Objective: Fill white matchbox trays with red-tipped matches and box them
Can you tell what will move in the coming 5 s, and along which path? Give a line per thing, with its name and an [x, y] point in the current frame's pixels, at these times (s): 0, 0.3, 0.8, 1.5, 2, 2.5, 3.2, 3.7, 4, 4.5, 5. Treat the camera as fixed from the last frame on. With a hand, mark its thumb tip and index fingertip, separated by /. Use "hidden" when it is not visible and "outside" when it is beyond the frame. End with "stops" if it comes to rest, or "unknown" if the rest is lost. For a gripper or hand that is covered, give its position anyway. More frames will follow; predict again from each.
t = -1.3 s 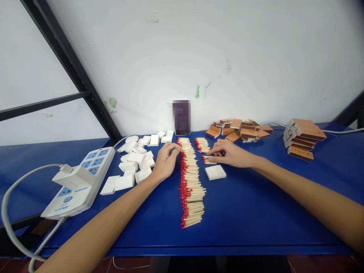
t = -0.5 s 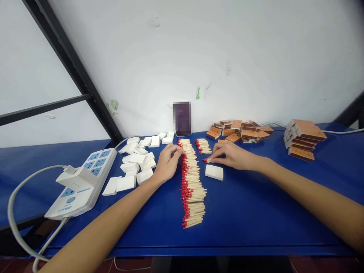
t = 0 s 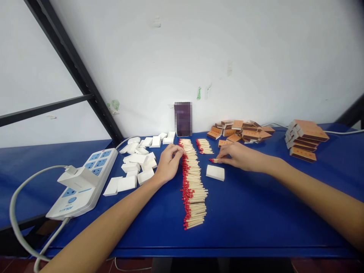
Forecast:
small bunch of red-tipped matches: [215, 161] [215, 159] [216, 160] [216, 159] [215, 159] [216, 158] [216, 156] [215, 163] [215, 169] [215, 171] [213, 172]
right hand: [217, 161]/[218, 164] [216, 159]/[216, 163] [218, 159]/[218, 162] [217, 159]/[221, 160] [220, 159]/[220, 161] [221, 158]/[221, 163] [219, 155]/[221, 161] [223, 166]/[223, 171] [225, 169]/[221, 174] [217, 169]/[219, 176] [216, 172]/[214, 176]

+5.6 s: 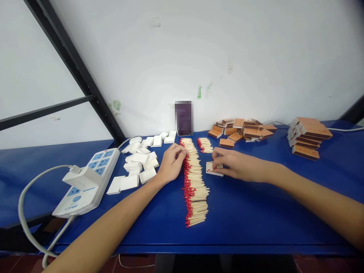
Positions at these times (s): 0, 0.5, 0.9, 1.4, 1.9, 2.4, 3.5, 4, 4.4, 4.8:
right hand: [214, 170]/[215, 174] [216, 169]/[215, 172] [212, 171]/[210, 173] [215, 166]/[212, 167] [220, 176]/[217, 173] [219, 170]/[214, 166] [219, 157]/[220, 158] [219, 158]/[220, 161] [222, 158]/[225, 162] [221, 157]/[226, 162]

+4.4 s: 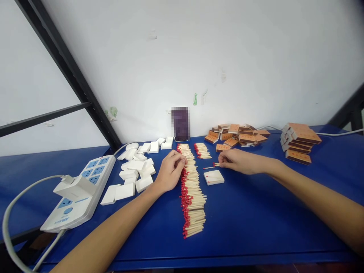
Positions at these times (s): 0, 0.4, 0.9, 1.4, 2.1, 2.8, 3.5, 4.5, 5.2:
few red-tipped matches: [217, 165] [216, 164] [213, 171] [214, 176] [214, 176] [215, 177] [214, 176] [217, 178] hidden
single red-tipped match: [209, 168] [209, 168] [209, 168] [209, 168] [210, 168] [211, 168] [214, 175] hidden hidden
right hand: [219, 165]/[222, 168] [218, 163]/[223, 168] [214, 170]/[218, 174] [215, 176]/[215, 179] [217, 180]/[211, 183] [215, 166]/[215, 169] [220, 183]/[214, 172] [223, 185]/[217, 174] [209, 159]/[207, 161]

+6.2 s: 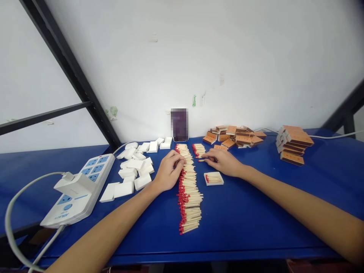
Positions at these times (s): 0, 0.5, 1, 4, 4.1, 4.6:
left hand: [184, 160]/[186, 165] [183, 160]/[186, 165] [184, 160]/[186, 165] [241, 256]/[244, 269] [189, 155]/[187, 169] [173, 153]/[170, 161]

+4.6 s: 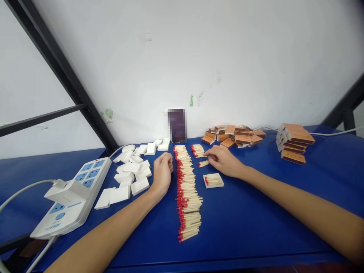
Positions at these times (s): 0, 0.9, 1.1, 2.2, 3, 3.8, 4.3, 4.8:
left hand: [171, 156]/[168, 164] [173, 156]/[172, 164] [173, 156]/[172, 165] [174, 156]/[173, 165] stops
right hand: [209, 158]/[204, 158] [207, 159]/[199, 158] [208, 159]/[201, 159] [208, 158]/[201, 159] [205, 156]/[203, 158] [205, 158]/[206, 162] [207, 166]/[201, 166] [208, 165]/[207, 169]

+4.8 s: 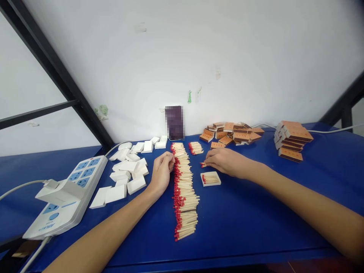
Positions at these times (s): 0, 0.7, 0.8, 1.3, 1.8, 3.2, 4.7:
small bunch of red-tipped matches: [205, 165] [206, 166] [206, 166] [206, 165] [206, 165] [208, 173] [208, 178]
right hand: [206, 164]/[205, 168] [207, 164]/[198, 164] [207, 164]/[199, 167] [207, 165]/[202, 165] [207, 165]/[203, 167] [212, 175]/[207, 177] [210, 165]/[213, 169]

